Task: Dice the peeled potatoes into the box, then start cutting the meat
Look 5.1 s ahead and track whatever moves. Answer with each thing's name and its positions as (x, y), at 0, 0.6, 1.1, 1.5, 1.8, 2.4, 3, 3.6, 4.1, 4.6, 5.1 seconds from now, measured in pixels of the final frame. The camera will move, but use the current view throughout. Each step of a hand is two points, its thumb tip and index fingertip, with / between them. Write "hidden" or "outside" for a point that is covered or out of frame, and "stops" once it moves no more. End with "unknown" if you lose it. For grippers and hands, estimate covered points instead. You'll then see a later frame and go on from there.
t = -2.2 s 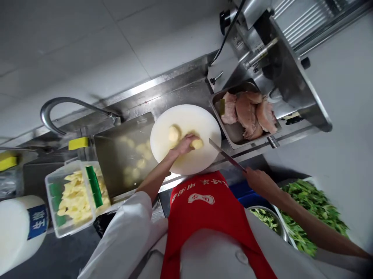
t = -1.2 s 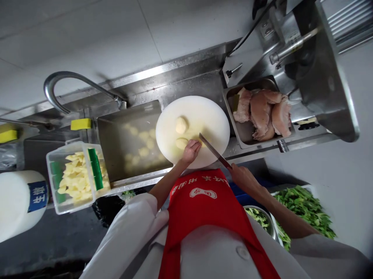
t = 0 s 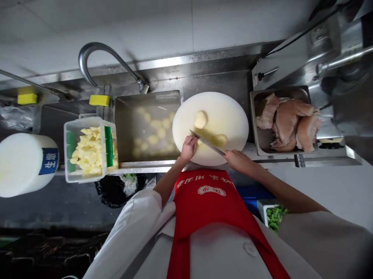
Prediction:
steel cleaver: (209, 144) (220, 151) (218, 151) (214, 150) (213, 151) (239, 157) (223, 147) (142, 154) (145, 142) (220, 138) (209, 136)
handful of diced potato: (220, 140) (220, 140) (220, 140) (220, 140) (220, 140) (221, 140) (222, 138) (127, 145) (81, 157) hidden hidden
peeled potato: (200, 119) (200, 119) (200, 119) (200, 119) (200, 119) (200, 119) (200, 119) (200, 119) (200, 119) (202, 121) (196, 130)
left hand: (197, 141)/(200, 140) (198, 145)/(199, 142) (200, 144)/(200, 143) (198, 143)/(199, 143) (200, 145)/(201, 145) (217, 138)/(221, 130) (229, 144)/(228, 136) (133, 146)/(126, 138) (89, 149)/(88, 146) (205, 129)/(207, 118) (197, 132)/(198, 129)
right hand: (227, 158)/(228, 161) (236, 172)/(238, 174) (231, 170)/(234, 173) (228, 169)/(230, 171) (227, 167)/(229, 170) (240, 173)/(242, 185) (221, 163)/(226, 171) (150, 164)/(156, 168) (156, 160)/(164, 163) (224, 157)/(224, 160) (218, 153)/(220, 156)

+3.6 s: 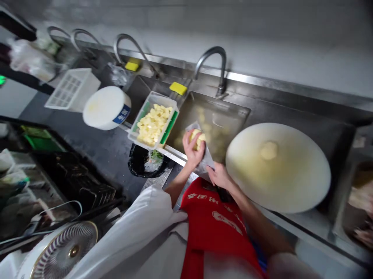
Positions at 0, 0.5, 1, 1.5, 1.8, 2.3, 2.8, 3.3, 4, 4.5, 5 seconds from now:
steel cleaver: (203, 153) (213, 145) (285, 182) (272, 172) (274, 175) (260, 146) (281, 178) (280, 174) (294, 185) (281, 179) hidden
handful of diced potato: (198, 139) (150, 128) hidden hidden hidden hidden hidden hidden hidden hidden hidden
peeled potato: (269, 150) (269, 150) (269, 152) (260, 158) (256, 158) (256, 158) (263, 158) (265, 160) (266, 160) (263, 162) (264, 164)
peeled potato half: hidden hidden hidden hidden hidden hidden hidden (286, 188) (293, 179) stops
left hand: (201, 143)/(199, 133) (158, 124)/(157, 121) (270, 162)/(280, 152) (263, 161)/(263, 158) (262, 161)/(262, 161) (261, 161)/(262, 161) (269, 163)/(268, 163) (287, 193)/(300, 191) (284, 156)/(286, 156) (274, 167)/(270, 170) (270, 165)/(269, 167)
right hand: (206, 167)/(209, 173) (219, 168)/(222, 174) (283, 205)/(279, 208) (277, 197)/(275, 200) (285, 207)/(283, 211) (265, 169)/(263, 171) (288, 206)/(283, 209) (279, 205)/(286, 196) (291, 213)/(287, 211) (284, 211)/(280, 208) unknown

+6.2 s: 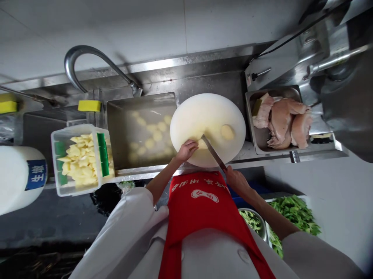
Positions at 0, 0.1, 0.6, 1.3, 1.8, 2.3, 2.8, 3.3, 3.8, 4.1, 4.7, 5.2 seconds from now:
steel cleaver: (214, 153) (214, 152) (212, 153) (208, 151) (208, 147) (205, 149) (198, 154) (204, 160) (219, 150) (216, 151) (220, 157) (220, 163)
peeled potato half: (227, 133) (227, 133) (227, 133) (191, 117) (191, 141) (193, 144) (187, 146) (192, 143) (202, 143) stops
left hand: (198, 147)/(199, 146) (197, 147)/(198, 146) (193, 140)/(193, 141) (193, 124)/(200, 119) (195, 143)/(197, 144) (195, 143)/(197, 143) (190, 147)/(191, 147) (190, 146)/(192, 146) (203, 149)/(202, 140) (200, 148)/(200, 144) (196, 146)/(196, 145) (201, 150)/(202, 146)
right hand: (226, 172)/(227, 173) (227, 172)/(228, 173) (228, 174)/(229, 174) (222, 169)/(223, 170) (222, 163)/(225, 164) (219, 164)/(221, 165) (217, 177)/(214, 175) (224, 185)/(221, 182) (230, 172)/(231, 173) (229, 171)/(231, 172) (232, 177)/(233, 179) (235, 182)/(236, 185)

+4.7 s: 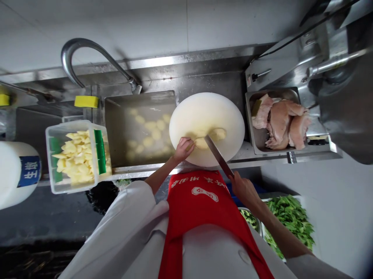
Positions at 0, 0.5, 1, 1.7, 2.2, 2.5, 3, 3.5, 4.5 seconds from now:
steel cleaver: (219, 157) (219, 162) (238, 150) (199, 142) (77, 161) (158, 133) (198, 141) (201, 140) (210, 143)
handful of diced potato: (219, 134) (219, 134) (221, 137) (200, 131) (51, 163) (51, 154) hidden hidden hidden
peeled potato: hidden hidden hidden hidden hidden hidden hidden (165, 142) (196, 135)
left hand: (196, 145)/(195, 143) (200, 149)/(201, 145) (212, 153)/(224, 139) (207, 145)/(208, 134) (59, 158)/(53, 154) (74, 145)/(65, 141) unknown
right hand: (230, 177)/(232, 179) (233, 182)/(234, 184) (237, 167)/(239, 173) (197, 159)/(200, 163) (96, 172)/(100, 170) (164, 152)/(170, 155) (199, 157)/(201, 165) (200, 158)/(203, 162) (223, 161)/(224, 162)

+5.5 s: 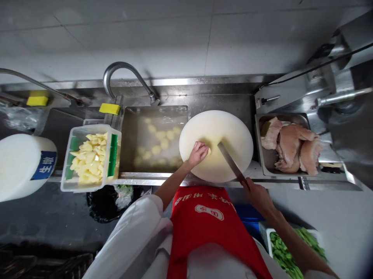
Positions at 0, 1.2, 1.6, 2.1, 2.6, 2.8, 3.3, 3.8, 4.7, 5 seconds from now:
steel cleaver: (231, 162) (226, 162) (216, 153) (234, 175) (227, 168) (223, 170) (223, 176) (224, 173) (213, 165) (224, 164)
peeled potato: (206, 150) (212, 150) (208, 149) (210, 151) (214, 158) (211, 157) (211, 158) (210, 158) hidden hidden
peeled potato half: hidden (228, 136) (228, 136) (228, 136) (228, 136) (228, 136) (228, 136) (228, 136) (222, 132) (202, 150)
left hand: (208, 150)/(209, 149) (207, 145)/(208, 146) (210, 149)/(212, 151) (207, 154)/(215, 151) (213, 161)/(213, 159) (213, 162)/(214, 162) (213, 161)/(214, 162) (212, 161)/(213, 161) (218, 137)/(224, 133) (200, 152)/(205, 148)
right hand: (242, 182)/(242, 183) (236, 186)/(237, 191) (226, 174)/(227, 177) (246, 202)/(248, 207) (238, 195)/(240, 197) (237, 197)/(238, 199) (235, 200)/(236, 204) (233, 195)/(234, 198) (224, 186)/(225, 189) (232, 186)/(233, 189)

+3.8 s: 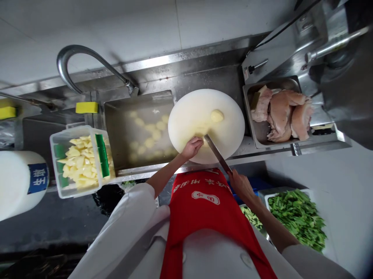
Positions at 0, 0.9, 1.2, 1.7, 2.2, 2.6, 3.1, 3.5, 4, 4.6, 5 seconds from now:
steel cleaver: (217, 153) (205, 147) (216, 144) (197, 141) (220, 153) (209, 150) (203, 151) (205, 156) (209, 159) (240, 149) (223, 143)
peeled potato half: (217, 116) (210, 112) (192, 134) (190, 138) (195, 140) (196, 141) (191, 144) (192, 145) (193, 146) hidden hidden
handful of diced potato: hidden (211, 135) (211, 135) (211, 135) (211, 135) (211, 135) (211, 135) (211, 135) (211, 135) (213, 137) (221, 134)
left hand: (203, 143)/(205, 144) (207, 117)/(213, 113) (190, 136)/(194, 131) (193, 141)/(196, 140) (193, 143)/(199, 138) (197, 145)/(199, 144) (193, 147)/(194, 146) (196, 147)/(198, 147) (196, 147)/(197, 146) (214, 150)/(211, 131) (227, 145)/(225, 132)
right hand: (228, 172)/(230, 175) (218, 165)/(219, 168) (226, 164)/(228, 167) (214, 160)/(216, 162) (235, 174)/(236, 177) (222, 170)/(223, 172) (219, 173)/(219, 175) (224, 179)/(223, 178) (230, 183)/(228, 182) (244, 169)/(247, 177) (221, 159)/(226, 167)

